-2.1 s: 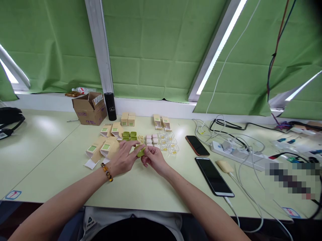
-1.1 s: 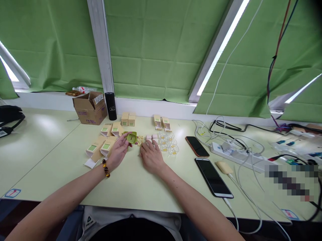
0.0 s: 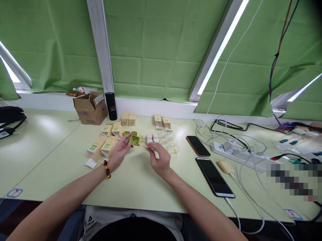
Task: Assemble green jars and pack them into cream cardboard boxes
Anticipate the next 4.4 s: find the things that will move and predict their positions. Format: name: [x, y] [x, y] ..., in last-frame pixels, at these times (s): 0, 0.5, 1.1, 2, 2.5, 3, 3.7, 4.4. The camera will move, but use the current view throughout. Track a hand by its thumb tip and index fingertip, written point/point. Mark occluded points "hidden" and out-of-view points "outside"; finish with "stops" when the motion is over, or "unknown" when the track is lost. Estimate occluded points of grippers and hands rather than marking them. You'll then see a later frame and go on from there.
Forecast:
green jar lid: [134, 141] [139, 146] [141, 150] [141, 150] [141, 151] [139, 147] [142, 149] [142, 148]
small yellow ring handle: [145, 147] [143, 147] hidden hidden hidden hidden [137, 148] [137, 145]
left hand: [133, 142]/[134, 134] [138, 150]/[139, 140] [141, 155]/[141, 144] [142, 156]/[141, 145] [143, 157]/[142, 146] [140, 152]/[139, 141] [137, 148]/[136, 150] [136, 146]/[135, 149]
right hand: [151, 149]/[146, 147] [148, 150]/[143, 147] [147, 152]/[141, 148] [146, 150]/[143, 149] [145, 151]/[143, 153] [143, 153]/[146, 141] [142, 153]/[143, 144] [142, 152]/[144, 144]

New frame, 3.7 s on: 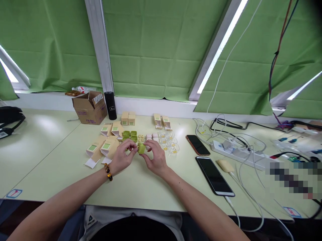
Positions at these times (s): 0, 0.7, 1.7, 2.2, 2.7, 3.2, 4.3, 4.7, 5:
left hand: [137, 148]/[136, 149] [135, 145]/[135, 149] [139, 153]/[140, 142] [137, 152]/[140, 142] [137, 153]/[140, 142] [138, 153]/[140, 142] [134, 145]/[134, 154] [135, 143]/[135, 158] [134, 146]/[138, 143]
right hand: [142, 152]/[143, 144] [142, 152]/[144, 143] [144, 153]/[143, 143] [144, 154]/[140, 149] [144, 154]/[139, 149] [144, 154]/[139, 150] [142, 154]/[140, 143] [140, 155]/[140, 143] [142, 152]/[142, 145]

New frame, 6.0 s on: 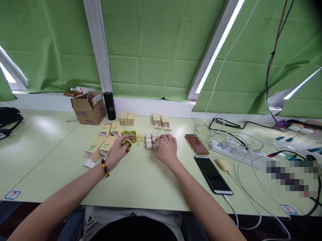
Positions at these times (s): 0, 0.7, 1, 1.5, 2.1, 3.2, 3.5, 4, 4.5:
green jar lid: [126, 143] [127, 142] [131, 142] [133, 142] [135, 142] [138, 145] stops
white inner jar piece: hidden hidden [149, 140] [146, 150] [148, 142] [143, 146] stops
left hand: [131, 142]/[133, 137] [132, 144]/[133, 137] [133, 150]/[136, 135] [137, 147]/[138, 134] [137, 146]/[135, 137] [137, 147]/[140, 140] [137, 146]/[140, 140] [138, 149]/[141, 142] [140, 153]/[141, 140]
right hand: [158, 147]/[156, 141] [159, 146]/[157, 142] [153, 143]/[153, 138] [149, 151]/[146, 151] [149, 144]/[148, 141] [143, 148]/[142, 144] [144, 148]/[142, 144] [144, 148]/[142, 147] [144, 147]/[141, 148]

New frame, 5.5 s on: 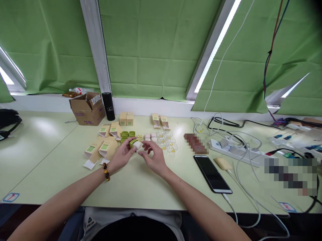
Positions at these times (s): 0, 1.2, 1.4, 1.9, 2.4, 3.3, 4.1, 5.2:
small yellow ring handle: hidden hidden hidden hidden hidden hidden [138, 143] [127, 135]
left hand: [137, 147]/[137, 139] [140, 148]/[141, 142] [139, 148]/[141, 142] [140, 148]/[141, 143] [138, 149]/[141, 143] [140, 155]/[143, 143] [137, 151]/[138, 140] [131, 141]/[132, 137]
right hand: [139, 151]/[141, 144] [140, 153]/[136, 144] [140, 153]/[136, 145] [137, 154]/[136, 142] [138, 153]/[136, 142] [140, 149]/[140, 142] [148, 143]/[146, 140] [177, 149]/[175, 152]

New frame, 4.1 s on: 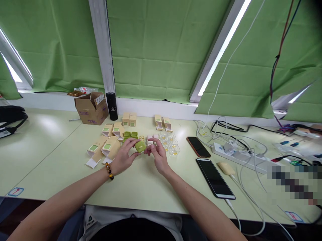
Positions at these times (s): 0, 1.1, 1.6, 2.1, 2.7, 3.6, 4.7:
green jar lid: [140, 146] [133, 138] [133, 139] [133, 134] [132, 136] [134, 138] [135, 139]
small yellow ring handle: [141, 144] [130, 136] [130, 136] hidden hidden [130, 136] hidden
clear jar body with yellow label: [174, 152] [174, 153] [150, 143] [148, 144] [145, 143] [149, 142] [145, 145]
left hand: [140, 152]/[141, 140] [134, 141]/[135, 137] [132, 141]/[134, 137] [133, 135]/[134, 134] [131, 137]/[133, 137] [134, 139]/[134, 137] [134, 138]/[137, 138]
right hand: [151, 144]/[149, 141] [180, 152]/[178, 154] [152, 143]/[154, 144] [150, 140]/[150, 142] [149, 140]/[147, 138] [155, 139]/[150, 138] [141, 149]/[147, 140]

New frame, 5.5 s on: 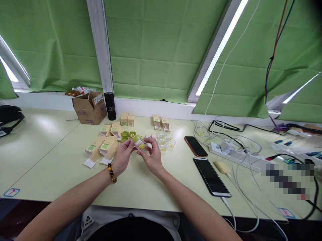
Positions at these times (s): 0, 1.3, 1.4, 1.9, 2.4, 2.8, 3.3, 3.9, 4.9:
green jar lid: [136, 141] [138, 142] [138, 142] [137, 139] [140, 141] [141, 142] [144, 139] [145, 139] [138, 141]
small yellow ring handle: hidden [134, 138] [135, 139] [135, 135] [140, 136] [140, 137] [141, 135] [142, 136] [135, 139]
white inner jar piece: [138, 143] [140, 145] [141, 145] [139, 143] [140, 145] [142, 145] [146, 143] [148, 143] [141, 142]
clear jar body with yellow label: [141, 145] [141, 146] [141, 146] [140, 144] [140, 146] [142, 146] [146, 143] [149, 143] [142, 142]
left hand: [135, 140]/[138, 142] [138, 145]/[139, 140] [139, 145]/[140, 140] [137, 143]/[133, 135] [138, 142]/[137, 138] [138, 143]/[136, 138] [137, 144]/[136, 136] [138, 145]/[140, 140] [138, 142]/[140, 137]
right hand: [137, 150]/[144, 141] [137, 151]/[143, 142] [137, 150]/[143, 142] [139, 150]/[144, 139] [140, 149]/[143, 138] [137, 151]/[142, 138] [151, 140]/[149, 136] [151, 140]/[146, 139] [147, 147]/[152, 135]

